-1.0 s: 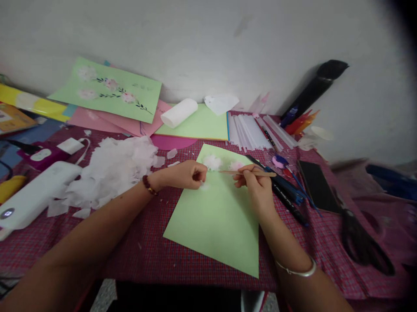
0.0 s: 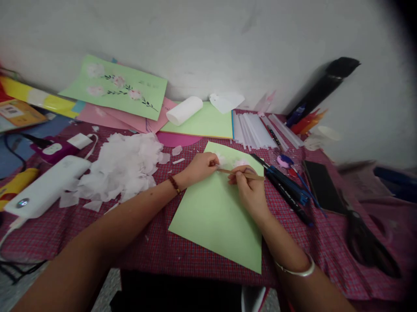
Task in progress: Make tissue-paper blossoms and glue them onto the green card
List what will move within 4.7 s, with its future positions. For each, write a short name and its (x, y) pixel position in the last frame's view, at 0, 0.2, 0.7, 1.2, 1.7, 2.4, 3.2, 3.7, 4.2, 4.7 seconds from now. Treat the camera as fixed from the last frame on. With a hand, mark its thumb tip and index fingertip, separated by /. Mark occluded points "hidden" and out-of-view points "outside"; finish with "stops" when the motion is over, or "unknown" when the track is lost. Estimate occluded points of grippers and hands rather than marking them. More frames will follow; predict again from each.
wooden stick: (240, 174) (242, 175) (230, 180) (224, 180) (246, 172) (238, 175) (244, 173) (247, 174) (230, 181) (221, 175)
small white tissue piece: (177, 151) (177, 151) (177, 151) (177, 151) (181, 148) (188, 143) (213, 174) (219, 166) (213, 162) (215, 162)
left hand: (214, 167)/(217, 167) (214, 167)/(217, 167) (207, 158)/(209, 159) (206, 162)/(209, 161) (196, 161)/(199, 163) (186, 147)/(182, 148) (211, 177)/(212, 178) (213, 165)/(215, 166) (209, 155)/(209, 158) (207, 159)/(208, 160)
right hand: (237, 172)/(232, 175) (240, 172)/(235, 175) (229, 183)/(222, 182) (227, 187)/(217, 185) (244, 169)/(242, 170) (236, 172)/(231, 175) (242, 170)/(238, 172) (246, 171)/(240, 172) (229, 183)/(223, 180) (227, 191)/(217, 187)

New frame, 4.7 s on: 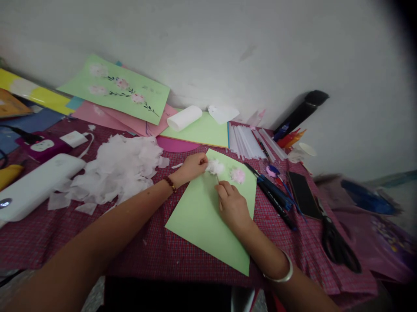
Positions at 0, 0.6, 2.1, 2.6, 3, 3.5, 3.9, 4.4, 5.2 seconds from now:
wooden stick: (218, 182) (250, 184) (238, 182) (233, 184) (228, 187) (217, 182) (237, 182) stops
left hand: (205, 166)/(206, 167) (207, 169)/(212, 172) (210, 171)/(213, 173) (210, 169)/(213, 169) (206, 161)/(211, 164) (205, 163)/(210, 164) (205, 163)/(210, 164) (177, 165)/(185, 162) (161, 155)/(164, 154)
right hand: (224, 197)/(214, 193) (242, 178)/(239, 180) (237, 179)/(232, 180) (231, 182)/(225, 185) (227, 187)/(222, 185) (223, 196)/(212, 191) (238, 182)/(231, 183) (231, 182)/(226, 184) (232, 181)/(227, 183)

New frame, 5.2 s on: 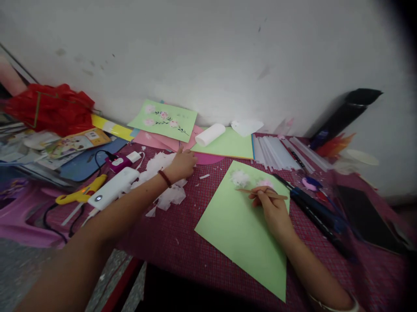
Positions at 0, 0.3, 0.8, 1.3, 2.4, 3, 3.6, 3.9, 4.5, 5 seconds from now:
wooden stick: (262, 193) (266, 194) (261, 190) (270, 192) (241, 192) (267, 194) (243, 190) (244, 191) (273, 189) (265, 195)
small white tissue piece: hidden (202, 156) (229, 175) (239, 179) stops
left hand: (191, 166)/(193, 166) (201, 156)/(200, 159) (227, 174)/(228, 173) (233, 179)/(235, 182) (228, 175)/(233, 176) (232, 174)/(232, 177) (228, 180)/(231, 178) (233, 180)/(233, 179) (235, 178)/(233, 179) (197, 153)/(197, 155)
right hand: (258, 190)/(253, 194) (261, 191)/(257, 193) (260, 188)/(254, 188) (266, 189)/(260, 190) (246, 204)/(236, 198) (263, 191)/(257, 193) (245, 200)/(237, 198) (244, 199)/(238, 198) (273, 188)/(264, 190) (260, 192)/(254, 195)

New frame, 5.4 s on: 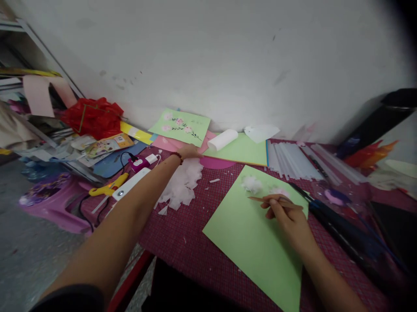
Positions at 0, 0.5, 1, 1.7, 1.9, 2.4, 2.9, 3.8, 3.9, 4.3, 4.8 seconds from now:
wooden stick: (276, 202) (282, 199) (276, 196) (273, 198) (270, 200) (252, 197) (253, 195) (276, 205) (268, 202) (175, 184) (212, 185)
green card with two blossoms: (258, 233) (258, 233) (258, 233) (258, 233) (258, 233) (248, 226) stops
small white tissue piece: hidden (238, 170) (244, 182) (249, 185) (249, 184) (247, 182) (249, 181) (237, 190) stops
small white tissue piece: hidden hidden hidden hidden hidden hidden hidden (185, 165) (186, 157) (220, 124) (231, 146)
left hand: (203, 158)/(197, 157) (237, 168)/(235, 170) (241, 183)/(241, 181) (245, 187)/(246, 188) (245, 187)/(246, 189) (243, 176)/(242, 180) (244, 178)/(243, 182) (184, 165)/(183, 167) (185, 151)/(185, 154) (216, 116)/(217, 124) (242, 104)/(240, 112)
right hand: (270, 199)/(262, 204) (278, 194)/(273, 200) (269, 191)/(267, 193) (272, 196)/(265, 198) (267, 197)/(260, 199) (255, 207)/(249, 203) (256, 207)/(250, 202) (269, 197)/(262, 205) (261, 193)/(254, 203) (168, 189)/(169, 188) unknown

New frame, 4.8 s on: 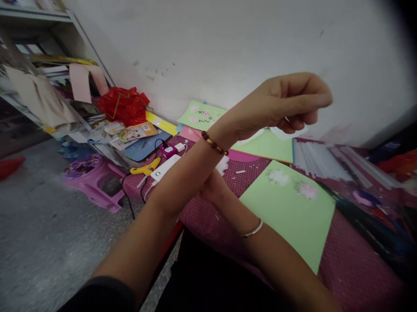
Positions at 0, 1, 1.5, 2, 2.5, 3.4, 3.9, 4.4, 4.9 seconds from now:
wooden stick: (249, 173) (339, 182) (306, 187) (312, 187) (311, 193) (299, 197) (283, 190) (280, 186) (310, 190)
small white tissue piece: (281, 137) (280, 164) (276, 171) (281, 183) (281, 179) (279, 179) (279, 179) (281, 176) (279, 175)
left hand: (322, 100)/(318, 107) (288, 160)/(279, 163) (276, 169)/(274, 169) (276, 181)/(278, 181) (271, 178)/(275, 178) (274, 174)/(276, 177) (274, 174)/(276, 178) (273, 175)/(274, 177) (271, 180)/(272, 178)

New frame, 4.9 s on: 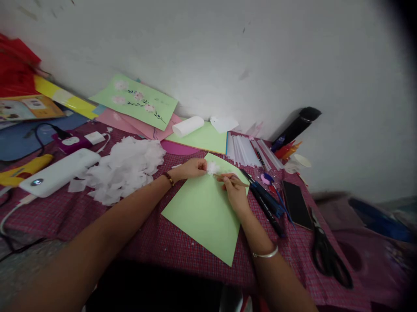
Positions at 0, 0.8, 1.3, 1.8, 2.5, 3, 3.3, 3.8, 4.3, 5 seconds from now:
small white tissue piece: hidden hidden hidden hidden (129, 194) (124, 193) (113, 195) (212, 170) (209, 171) (212, 173)
left hand: (205, 173)/(205, 172) (208, 171)/(212, 172) (171, 157)/(169, 159) (135, 203)/(129, 196) (129, 193)/(125, 196) (122, 191)/(122, 196) (126, 181)/(124, 185) (209, 171)/(208, 172) (203, 173)/(206, 176) (205, 173)/(208, 173)

